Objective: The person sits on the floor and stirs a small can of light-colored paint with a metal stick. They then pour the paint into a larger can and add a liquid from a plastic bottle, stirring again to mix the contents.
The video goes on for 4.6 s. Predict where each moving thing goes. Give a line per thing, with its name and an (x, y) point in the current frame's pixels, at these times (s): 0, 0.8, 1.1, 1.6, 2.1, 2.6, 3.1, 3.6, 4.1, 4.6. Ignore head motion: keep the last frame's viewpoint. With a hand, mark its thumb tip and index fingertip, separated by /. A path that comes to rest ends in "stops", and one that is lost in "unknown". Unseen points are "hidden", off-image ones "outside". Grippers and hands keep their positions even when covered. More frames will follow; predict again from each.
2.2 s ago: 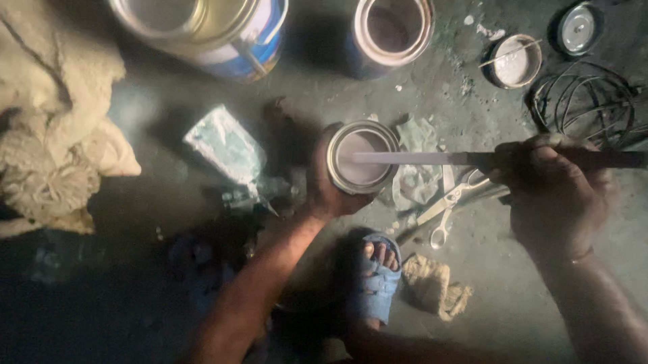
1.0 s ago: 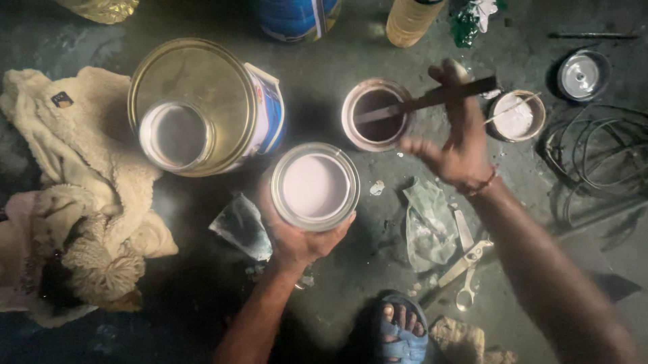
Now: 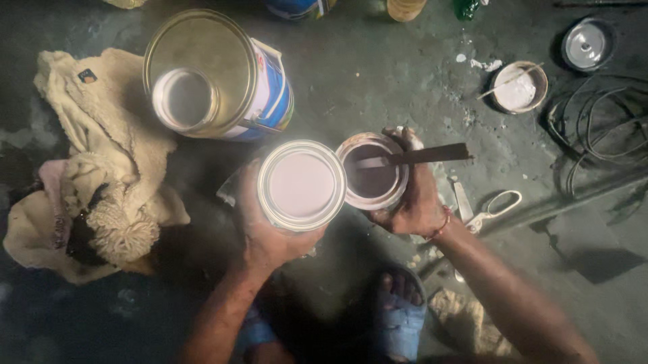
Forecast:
small silver-rimmed paint can: (302, 185) (322, 193) (324, 198) (324, 195) (333, 182) (348, 158) (353, 171) (354, 171) (345, 168) (345, 167)
paint-stained mixing can: (372, 172) (363, 189) (367, 191) (368, 188) (376, 178) (383, 165) stops
left hand: (330, 208)/(268, 157) (332, 214)/(298, 160) (336, 216)/(307, 170) (340, 212)/(317, 166) (341, 203)/(309, 156) (355, 181)/(326, 126) (363, 192)/(335, 136) (362, 196)/(335, 140) (351, 190)/(319, 139) (351, 188)/(322, 138)
right hand: (403, 139)/(371, 139) (369, 226)/(379, 159) (373, 229)/(388, 159) (372, 228)/(379, 161) (377, 221)/(395, 146) (382, 198)/(422, 136) (413, 211)/(391, 169) (406, 231)/(390, 166) (406, 238)/(398, 171) (414, 230)/(402, 174)

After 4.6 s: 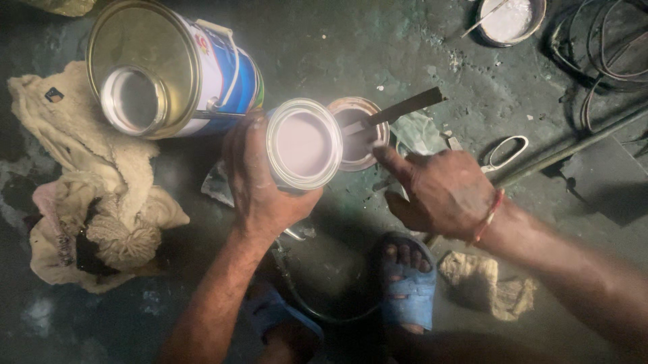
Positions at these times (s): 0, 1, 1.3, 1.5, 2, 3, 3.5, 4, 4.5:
right hand: (397, 199)/(377, 140) (379, 198)/(349, 130) (376, 217)/(351, 142) (375, 224)/(347, 143) (396, 204)/(380, 151) (386, 179)/(351, 142) (392, 203)/(372, 150) (377, 185)/(354, 125) (378, 187)/(353, 126)

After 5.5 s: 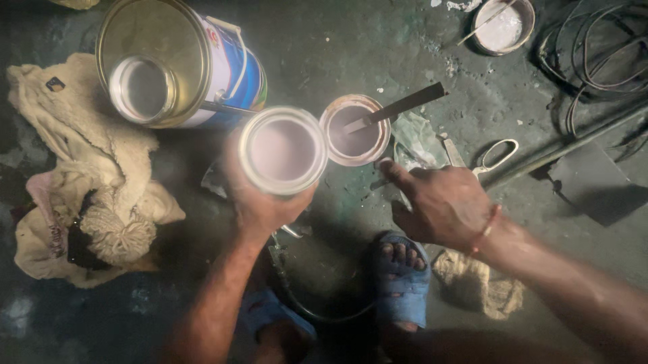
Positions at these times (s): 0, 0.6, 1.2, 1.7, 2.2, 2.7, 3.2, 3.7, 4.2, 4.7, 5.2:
small silver-rimmed paint can: (282, 151) (290, 186) (298, 186) (307, 171) (343, 193) stops
paint-stained mixing can: (355, 130) (355, 130) (362, 107) (363, 73) stops
round metal can lid: (142, 89) (142, 89) (142, 89) (142, 89) (142, 89) (142, 89) (144, 86) (324, 194) (347, 197) (358, 192) (358, 201)
left hand: (315, 175)/(256, 119) (317, 216)/(252, 167) (325, 214)/(260, 168) (334, 194)/(280, 145) (370, 216)/(313, 175) (279, 251)/(261, 200) (179, 120)/(138, 13) (335, 227)/(306, 164) (363, 242)/(348, 176) (381, 235)/(360, 145) (384, 237)/(366, 151)
right hand: (405, 203)/(389, 164) (370, 175)/(406, 92) (357, 147)/(406, 76) (377, 117)/(432, 36) (450, 169)/(491, 121) (444, 193)/(482, 152) (438, 220)/(484, 176) (415, 220)/(453, 175) (413, 214)/(455, 164) (412, 201)/(461, 151) (403, 156)/(455, 107)

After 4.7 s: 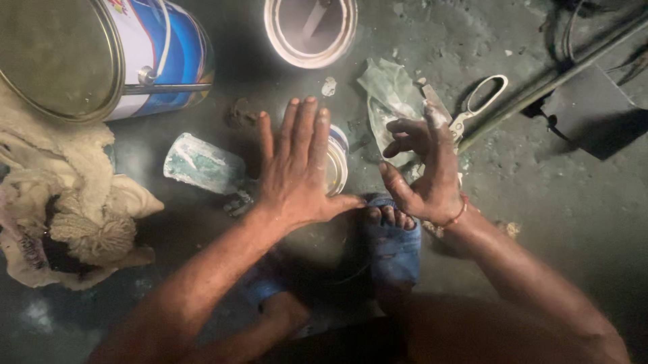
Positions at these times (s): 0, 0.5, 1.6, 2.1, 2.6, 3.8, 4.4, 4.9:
flat metal stirring stick: (316, 18) (316, 18) (316, 18) (316, 18) hidden outside outside outside
round metal can lid: (326, 164) (328, 173) (307, 171) stops
small plastic bottle with dark label: hidden hidden outside outside outside (140, 152) (132, 169) (158, 165)
yellow bottle cap: hidden hidden hidden hidden hidden (198, 83) (184, 100) (210, 98)
left hand: (358, 206)/(320, 110) (361, 207)/(329, 116) (223, 151)/(186, 85) outside outside (213, 171)/(163, 102) (209, 188)/(156, 115) (222, 187)/(166, 112)
right hand: (386, 166)/(431, 104) (370, 116)/(421, 50) (384, 149)/(441, 69) (410, 82)/outside outside (314, 10)/outside outside outside

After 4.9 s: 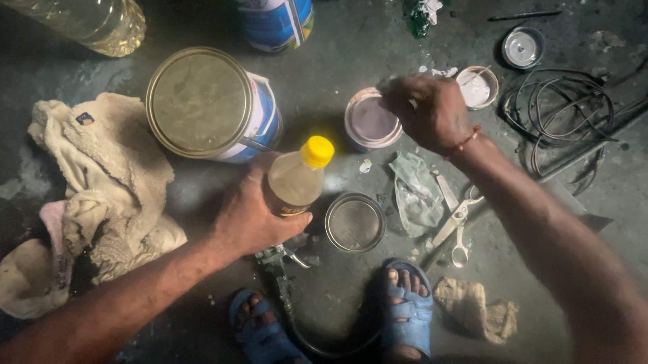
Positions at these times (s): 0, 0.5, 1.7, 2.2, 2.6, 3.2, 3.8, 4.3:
flat metal stirring stick: (398, 99) (394, 108) (401, 101) (389, 104) (386, 113) (396, 92) (394, 110) (382, 98)
yellow bottle cap: (318, 151) (324, 149) (333, 146) (327, 143) (318, 143) (322, 147) (328, 149) (329, 148)
right hand: (386, 100)/(382, 90) (380, 112)/(376, 102) (386, 107)/(384, 97) (381, 115)/(381, 105) (382, 119)/(377, 106) (373, 94)/(369, 86) (382, 117)/(376, 109) (380, 113)/(378, 102)

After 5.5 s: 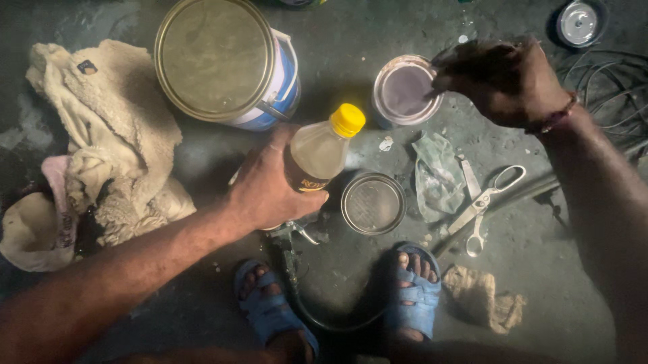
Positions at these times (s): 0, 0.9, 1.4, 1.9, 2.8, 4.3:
flat metal stirring stick: (451, 76) (484, 57) (475, 58) (463, 64) (463, 64) (445, 75)
small plastic bottle with dark label: (318, 155) (323, 152) (328, 150) (351, 147) (359, 137) (339, 134)
yellow bottle cap: (348, 119) (355, 117) (360, 115) (385, 118) (432, 83) hidden
left hand: (323, 193)/(305, 129) (328, 189)/(314, 127) (332, 188)/(315, 126) (357, 177)/(344, 128) (363, 165)/(357, 109) (339, 163)/(324, 111)
right hand: (438, 82)/(434, 69) (559, 41)/(564, 35) (585, 21)/(528, 16) (430, 105)/(454, 49) (423, 99)/(458, 11) (443, 74)/(444, 70)

